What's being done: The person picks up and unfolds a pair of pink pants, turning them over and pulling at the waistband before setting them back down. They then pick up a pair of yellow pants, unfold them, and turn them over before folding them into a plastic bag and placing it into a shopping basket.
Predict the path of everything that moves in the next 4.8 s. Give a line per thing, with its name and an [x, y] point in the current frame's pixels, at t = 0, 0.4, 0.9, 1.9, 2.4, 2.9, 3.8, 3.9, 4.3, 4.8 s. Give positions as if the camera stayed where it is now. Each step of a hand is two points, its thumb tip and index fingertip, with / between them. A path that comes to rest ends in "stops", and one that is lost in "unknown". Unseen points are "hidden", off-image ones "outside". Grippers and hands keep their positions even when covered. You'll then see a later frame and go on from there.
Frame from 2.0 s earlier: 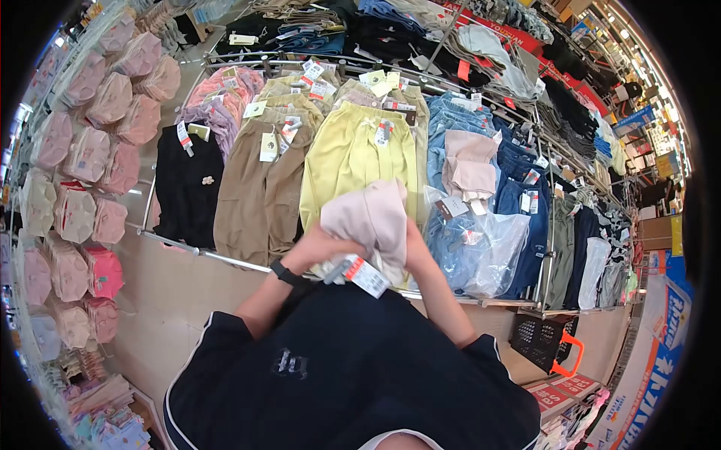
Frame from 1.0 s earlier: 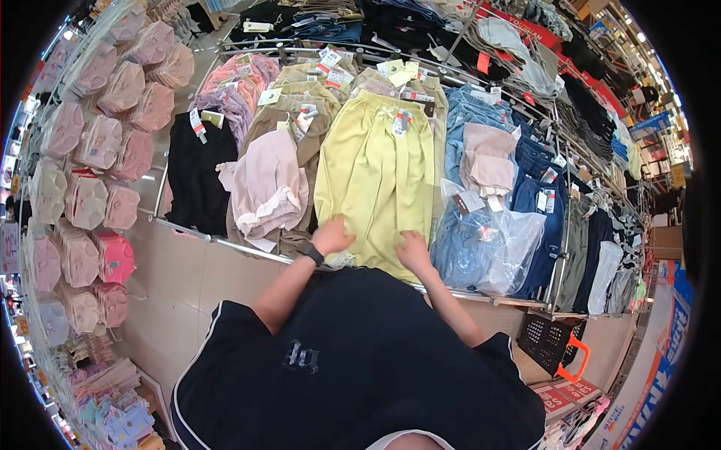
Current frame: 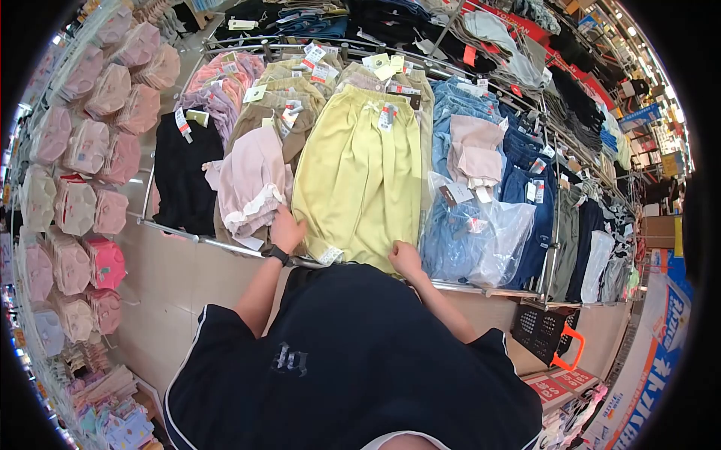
yellow pants with white lace cuffs: [360, 180] [364, 175] [363, 176] [371, 239] [398, 210] [389, 202] [387, 194] [386, 191] [377, 183] [363, 184]
left hand: [302, 219]/[291, 215] [309, 206]/[303, 211] [292, 145]/[316, 140] [323, 261]/[343, 209] [378, 230]/[376, 199] [341, 194]/[345, 178] [300, 147]/[320, 147] [292, 144]/[313, 143] [254, 142]/[278, 137] [287, 151]/[302, 147]
right hand: [392, 253]/[396, 252] [385, 256]/[392, 246] [365, 225]/[391, 203] [382, 203]/[386, 196] [404, 192]/[388, 187] [431, 207]/[421, 201] [409, 243]/[407, 231] [414, 238]/[412, 227] [442, 225]/[440, 215] [464, 223]/[454, 207]

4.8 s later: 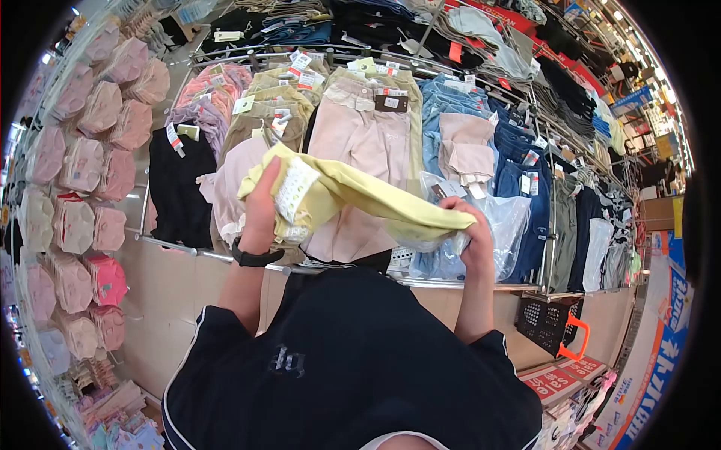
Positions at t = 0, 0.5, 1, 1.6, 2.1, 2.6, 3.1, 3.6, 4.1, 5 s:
yellow pants with white lace cuffs: [344, 193] [336, 202] [350, 205] [342, 188] [399, 211] [373, 216] [371, 238] [373, 242] [362, 236] [370, 226]
left hand: [274, 161]/[290, 157] [340, 212]/[342, 197] [301, 173]/[318, 164] [270, 195]/[308, 171] [349, 202]/[352, 183] [348, 187]/[353, 173] [360, 205]/[359, 197] [372, 220]/[375, 204] [362, 200]/[365, 192] [345, 197]/[347, 180]
right hand: [456, 222]/[445, 207] [395, 203]/[388, 197] [359, 277]/[361, 262] [379, 198]/[362, 190] [401, 230]/[389, 200] [390, 229]/[390, 210] [385, 226]/[384, 207] [406, 204]/[406, 202] [374, 248]/[372, 229] [409, 213]/[416, 218]

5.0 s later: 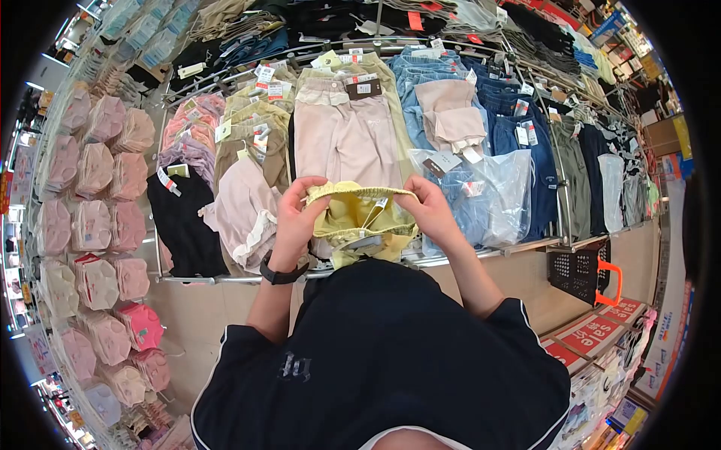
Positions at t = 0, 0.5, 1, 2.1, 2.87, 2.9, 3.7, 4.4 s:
yellow pants with white lace cuffs: [360, 219] [361, 214] [382, 192] [360, 193] [371, 142] [378, 141] [333, 151] [331, 149]
left hand: [328, 197]/[326, 181] [315, 190]/[310, 173] [368, 218]/[352, 181] [294, 178]/[289, 153] [229, 125]/[239, 70] [231, 129]/[246, 75] [347, 119]/[319, 90] [284, 119]/[264, 58]
right hand: [397, 197]/[406, 201] [406, 189]/[416, 190] [361, 215]/[359, 216] [408, 168]/[400, 149] [529, 77]/[520, 33] [549, 78]/[531, 27] [353, 132]/[348, 104] [352, 141]/outside

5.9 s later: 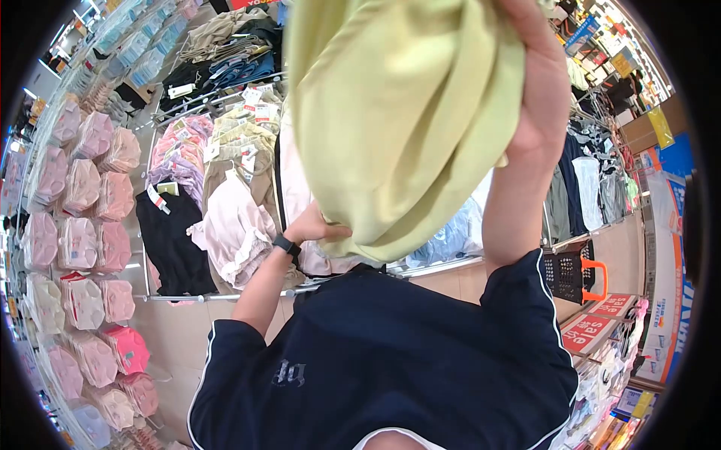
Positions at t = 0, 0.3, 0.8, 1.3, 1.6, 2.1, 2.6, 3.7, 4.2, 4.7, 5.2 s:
yellow pants with white lace cuffs: [400, 124] [443, 146] [405, 201] [432, 179] [443, 169] [415, 188] [422, 200] [315, 219] [338, 231] [323, 236] [327, 232]
left hand: [350, 230]/[351, 205] [321, 239]/[322, 218] [275, 237]/[301, 232] [352, 254]/[341, 225] [369, 253]/[360, 232] [282, 209]/[296, 210] [340, 241]/[338, 228] [327, 230]/[329, 213] [307, 227]/[324, 230] [260, 248]/[284, 219] [245, 227]/[272, 209]
right hand: outside [543, 68]/[521, 52] [504, 142]/[493, 132] [496, 135]/[484, 122] [510, 129]/[493, 113] [535, 133]/[523, 121] [512, 155]/[502, 145] [338, 265]/[328, 218] [376, 234]/[369, 206] [381, 212]/[354, 218] [379, 206]/[358, 205]

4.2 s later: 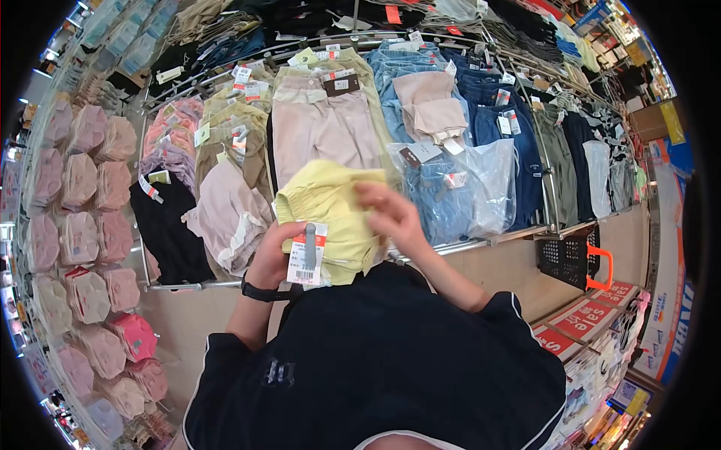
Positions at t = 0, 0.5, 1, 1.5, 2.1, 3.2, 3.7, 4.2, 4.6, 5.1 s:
yellow pants with white lace cuffs: [330, 219] [315, 223] [318, 220] [322, 197] [406, 171] [436, 116] stops
clear plastic bag holding jeans: [457, 191] [457, 191] [457, 191] [457, 191] [457, 191] [456, 193] [470, 192] [433, 194] [400, 203] [356, 185]
left hand: [295, 219]/[314, 221] [248, 243]/[271, 210] [229, 222]/[257, 201] [333, 234]/[329, 224] [387, 256]/[394, 229] [340, 249]/[337, 234] [398, 230]/[396, 217] [358, 189]/[365, 198] [341, 192]/[342, 200] [298, 161]/[309, 165]
right hand: [370, 224]/[363, 193] [378, 197]/[349, 203] [375, 191]/[352, 191] [325, 225]/[327, 209] [435, 169]/[426, 157] [495, 176]/[517, 173] [445, 205]/[442, 197] [384, 238]/[370, 228] [365, 255]/[355, 233] [457, 189]/[445, 169]

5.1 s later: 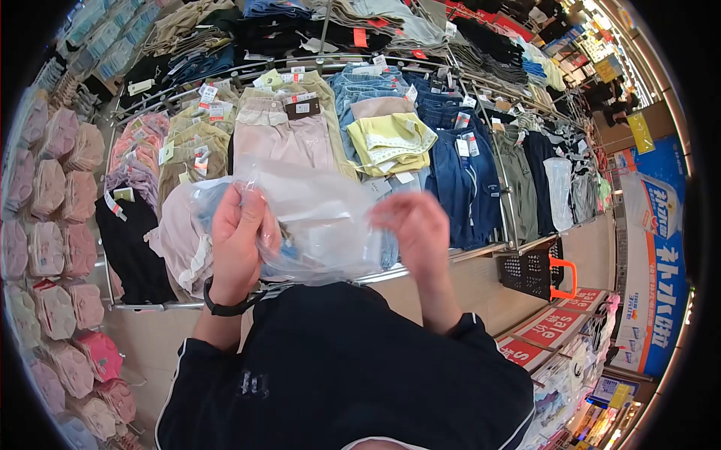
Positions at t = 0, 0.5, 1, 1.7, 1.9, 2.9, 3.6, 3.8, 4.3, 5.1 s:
yellow pants with white lace cuffs: [391, 142] [390, 141] [390, 145] [410, 145] [425, 152] [401, 158] [356, 263] [349, 259] [336, 201] [318, 218]
clear plastic bag holding jeans: [299, 222] [301, 227] [296, 225] [295, 226] [298, 226] [296, 230] [260, 235] [244, 240] [264, 236] [250, 224]
folded dusty pink pants: [382, 107] [382, 107] [380, 105] [372, 111] [381, 127] hidden [275, 300] [259, 306] hidden hidden
left hand: [251, 192]/[261, 195] [277, 215]/[274, 211] [272, 220]/[268, 214] [278, 225]/[273, 220] [285, 221]/[281, 217] [274, 237]/[263, 221] [296, 213]/[304, 207] [298, 206]/[300, 196] [291, 261]/[274, 229] [258, 234]/[252, 219]
right hand: [405, 217]/[393, 198] [404, 140]/[395, 144] [406, 144]/[405, 145] [431, 145]/[419, 136] [444, 155]/[434, 145] [421, 158]/[428, 145] [332, 225]/[317, 223] [332, 225]/[315, 225] [357, 179]/[342, 175] [329, 182]/[324, 170]

